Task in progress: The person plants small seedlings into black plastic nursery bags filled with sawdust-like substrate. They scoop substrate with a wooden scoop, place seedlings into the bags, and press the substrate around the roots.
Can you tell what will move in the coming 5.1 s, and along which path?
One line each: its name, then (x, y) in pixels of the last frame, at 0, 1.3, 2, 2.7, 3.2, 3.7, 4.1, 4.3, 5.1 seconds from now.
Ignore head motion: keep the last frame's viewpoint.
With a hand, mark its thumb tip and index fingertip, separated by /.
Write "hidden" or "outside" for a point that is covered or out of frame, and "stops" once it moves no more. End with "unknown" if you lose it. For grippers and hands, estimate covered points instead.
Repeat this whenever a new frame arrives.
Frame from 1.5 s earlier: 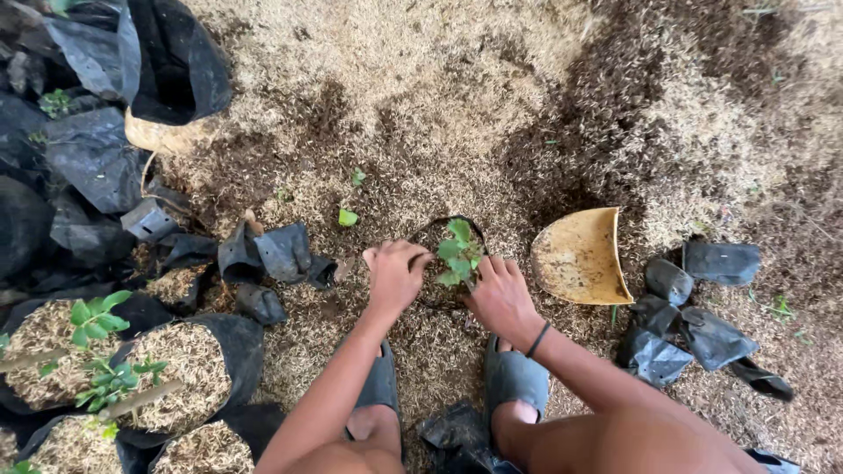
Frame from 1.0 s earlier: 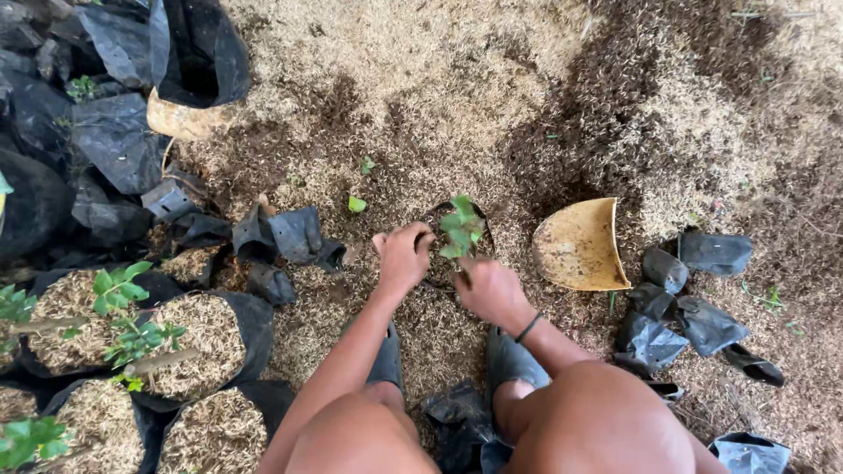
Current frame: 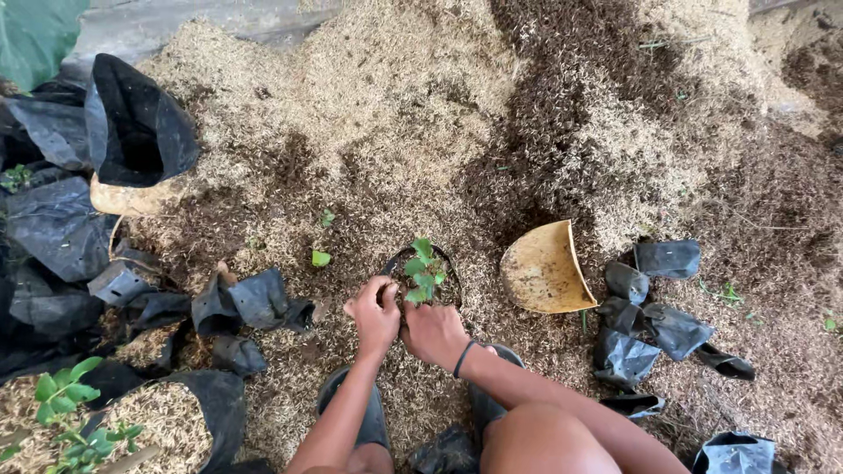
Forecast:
black nursery bag with leafy seedling: (421, 286) (436, 276) (432, 283) (425, 275) (425, 281) (427, 315) (320, 400) outside hidden
left hand: (392, 285)/(391, 282) (421, 298)/(417, 276) (387, 279)/(376, 279) (385, 281)/(378, 300) (385, 289)/(377, 306) (384, 310)/(379, 325) (229, 429)/(246, 447) outside unknown
right hand: (407, 330)/(416, 310) (459, 294)/(462, 284) (476, 259)/(484, 258) (469, 266)/(475, 277) (471, 276)/(477, 287) (464, 304)/(472, 315) (365, 338)/(422, 341) outside unknown

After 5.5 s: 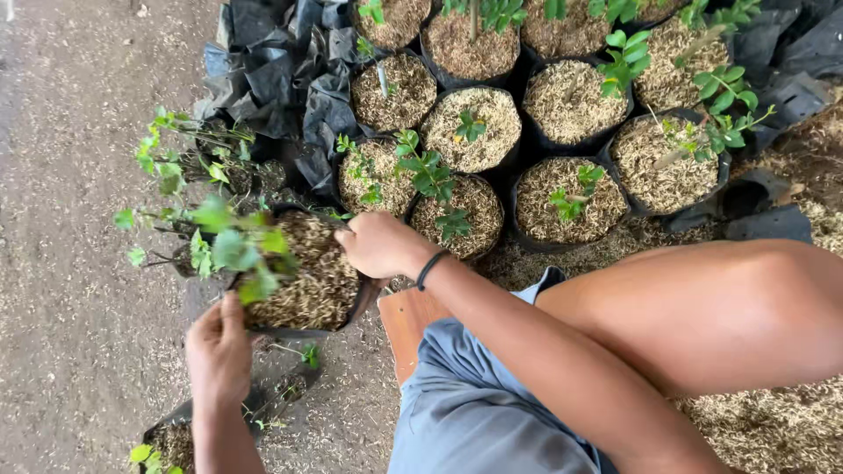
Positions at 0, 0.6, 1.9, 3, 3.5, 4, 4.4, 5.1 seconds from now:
black nursery bag with leafy seedling: (299, 273) (358, 264) (370, 250) hidden hidden hidden hidden hidden
left hand: (231, 303)/(253, 307) (312, 284)/(327, 294) (319, 243)/(336, 251) outside outside outside outside outside
right hand: (337, 240)/(362, 256) (386, 238)/(398, 250) (408, 244)/(408, 248) outside outside unknown

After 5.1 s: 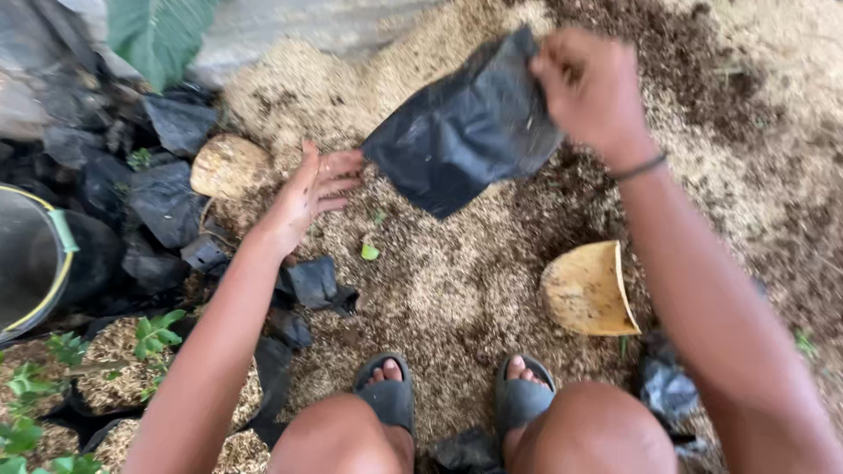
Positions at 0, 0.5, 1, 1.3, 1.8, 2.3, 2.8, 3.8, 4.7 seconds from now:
large open black nursery bag: (461, 129) (531, 176) (540, 193) (521, 201) (521, 189) (508, 185) (481, 178) (460, 176) (472, 162)
yellowish-tan scoop: (589, 290) (589, 290) (589, 290) (589, 290) (614, 207) (594, 97) (492, 58) (592, 107) (583, 179)
left hand: (308, 144)/(356, 155) (476, 192)/(479, 172) (473, 245)/(479, 200) (457, 253)/(459, 202) (451, 243)/(454, 217) (450, 244)/(452, 206) (443, 243)/(440, 205) (421, 238)/(407, 211) (433, 224)/(428, 191)
right hand: (551, 55)/(556, 63) (586, 156)/(566, 152) (542, 242)/(585, 194) (646, 291)/(680, 275) (596, 295)/(640, 257) (581, 203)/(608, 146) (510, 144)/(489, 96) (583, 223)/(619, 177) (584, 242)/(613, 241)

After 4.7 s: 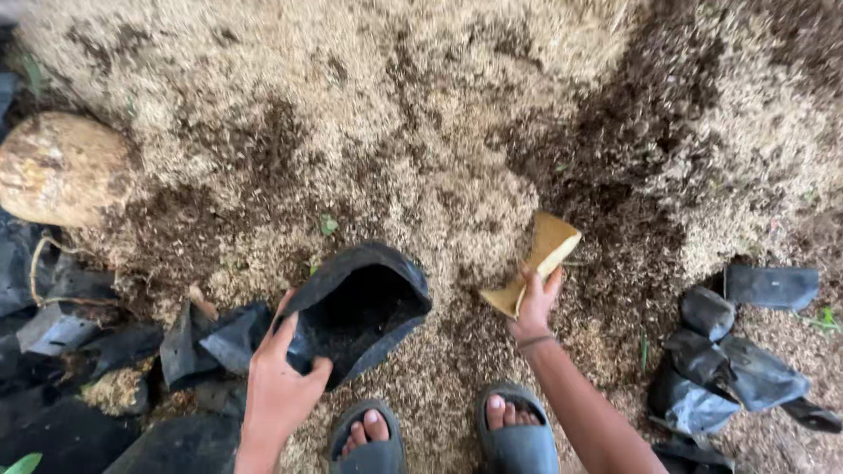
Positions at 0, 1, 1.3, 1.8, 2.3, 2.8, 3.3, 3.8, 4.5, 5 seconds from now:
large open black nursery bag: (356, 311) (379, 329) (366, 352) (373, 376) (390, 343) (393, 343) (367, 367) (393, 357) (391, 369) (407, 352)
yellowish-tan scoop: (533, 263) (554, 345) (482, 386) (412, 428) outside (536, 393) (467, 213) (503, 250) (492, 447) (578, 379)
left hand: (319, 357)/(299, 298) (347, 376)/(326, 294) (360, 393)/(333, 310) (382, 395)/(335, 324) (377, 387)/(327, 315) (364, 378)/(322, 305) (335, 413)/(295, 343) (350, 359)/(367, 316) (362, 331)/(403, 293) (350, 338)/(386, 298)
right hand: (523, 269)/(554, 256) (590, 332)/(551, 307) (520, 364)/(505, 320) (429, 383)/(475, 285) (441, 388)/(484, 281) (542, 379)/(585, 352) (444, 213)/(492, 214) (510, 243)/(504, 227) (505, 399)/(537, 320) (559, 323)/(658, 258)

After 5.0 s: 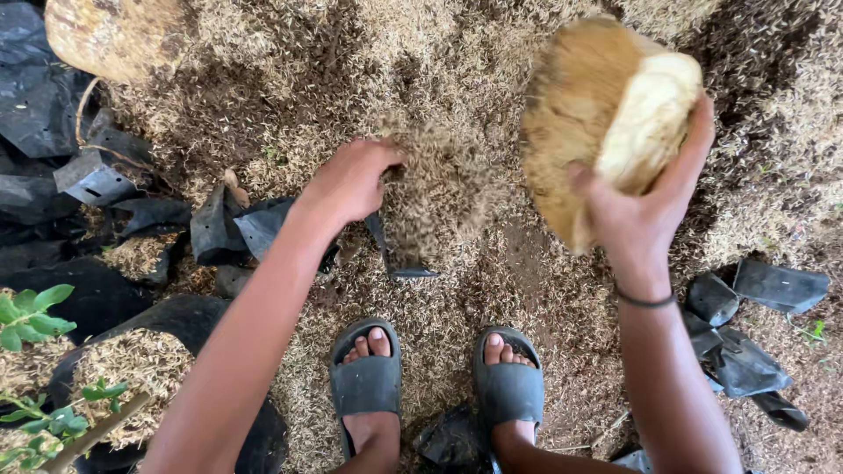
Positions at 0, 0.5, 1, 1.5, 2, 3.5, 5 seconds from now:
large open black nursery bag: (421, 211) (413, 218) (418, 210) (418, 210) (446, 228) (429, 242) (439, 319)
yellowish-tan scoop: (609, 125) (564, 205) stops
left hand: (370, 188)/(407, 156) (400, 292)/(405, 279) (423, 292)/(432, 265) (417, 300)/(435, 290) (423, 258)/(426, 234) (382, 269)/(397, 224) outside/(160, 450)
right hand: (574, 175)/(681, 108) (465, 201)/(477, 171) (472, 181)/(465, 173) (459, 176)/(461, 184) (486, 220)/(495, 200) (407, 283)/(411, 213) (450, 294)/(419, 271)

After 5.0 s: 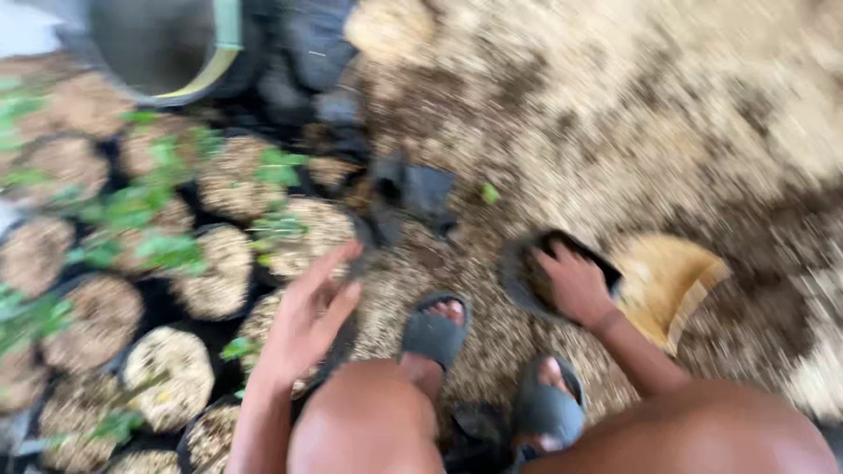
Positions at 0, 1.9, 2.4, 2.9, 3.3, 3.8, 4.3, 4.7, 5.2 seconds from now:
large open black nursery bag: (560, 274) hidden hidden hidden (540, 366) stops
thin seedling in small black bag: hidden outside outside (183, 434) (573, 298) (577, 294) (561, 316) (532, 314) (533, 356)
left hand: (359, 291)/(358, 249) outside outside (134, 422)/(145, 411) (519, 233)/(546, 261) (561, 233)/(609, 244) (529, 248)/(586, 252) (502, 241)/(552, 260) (498, 274)/(529, 306)

